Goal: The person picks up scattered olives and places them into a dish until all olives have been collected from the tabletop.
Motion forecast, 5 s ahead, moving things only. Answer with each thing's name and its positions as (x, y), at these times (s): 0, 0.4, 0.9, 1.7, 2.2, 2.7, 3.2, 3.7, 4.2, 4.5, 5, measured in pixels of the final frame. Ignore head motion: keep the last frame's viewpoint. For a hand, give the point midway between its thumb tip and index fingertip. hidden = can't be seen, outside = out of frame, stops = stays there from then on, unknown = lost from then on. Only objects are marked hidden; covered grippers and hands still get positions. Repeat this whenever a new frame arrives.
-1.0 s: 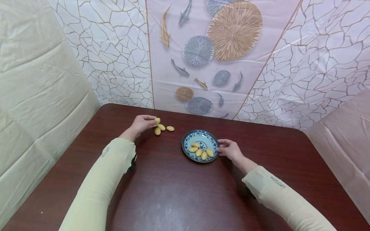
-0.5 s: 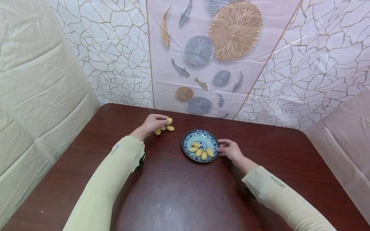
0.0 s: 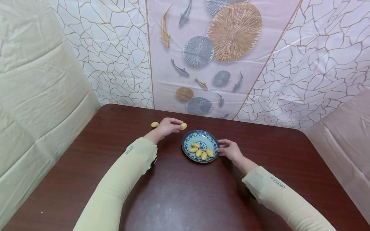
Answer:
yellow-green olive: (183, 126) (190, 131) (195, 137) (195, 140) stops
yellow-green olive: (157, 131) (157, 131) (157, 131) (157, 131) (157, 131) (157, 131) (157, 131) (158, 132) (158, 132) (159, 132) (165, 127)
left hand: (187, 125) (194, 130) (199, 137) (200, 138) (193, 127) (177, 116) (166, 121) (164, 128) (164, 131) (165, 130) (170, 126)

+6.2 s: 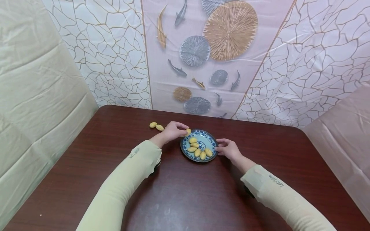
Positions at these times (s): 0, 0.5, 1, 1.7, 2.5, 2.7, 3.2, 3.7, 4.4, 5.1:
yellow-green olive: (188, 132) (197, 136) (202, 142) (201, 147) stops
yellow-green olive: (153, 124) (153, 124) (153, 124) (153, 124) (153, 124) (153, 124) (153, 124) (153, 124) (151, 123) (161, 118)
left hand: (192, 131) (201, 135) (206, 141) (207, 142) (178, 120) (168, 118) (159, 119) (158, 123) (156, 121) (166, 117)

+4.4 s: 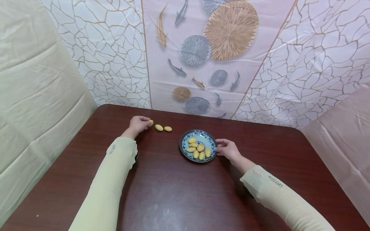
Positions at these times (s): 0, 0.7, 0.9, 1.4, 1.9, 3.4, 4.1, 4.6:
yellow-green olive: (150, 123) (160, 118) (164, 118) (174, 120) (189, 128) (199, 142) stops
left hand: (155, 121) (165, 116) (169, 117) (177, 119) (192, 126) (204, 135) (178, 115) (163, 119)

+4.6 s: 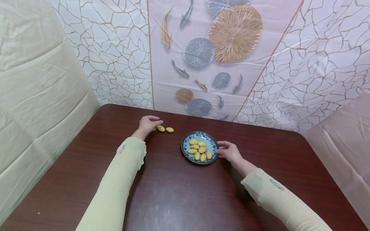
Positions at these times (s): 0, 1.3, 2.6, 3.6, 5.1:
yellow-green olive: (161, 128) (162, 128) (183, 127) (209, 140) (211, 148)
left hand: (165, 120) (166, 126) (187, 124) (212, 137) (202, 127)

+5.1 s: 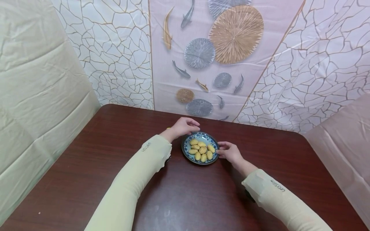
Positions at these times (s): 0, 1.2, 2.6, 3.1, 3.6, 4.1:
yellow-green olive: (168, 128) (171, 130) (174, 125) (183, 125) (195, 130) (202, 136)
left hand: (203, 127) (176, 127) (179, 124) (189, 125) (199, 129) (206, 135)

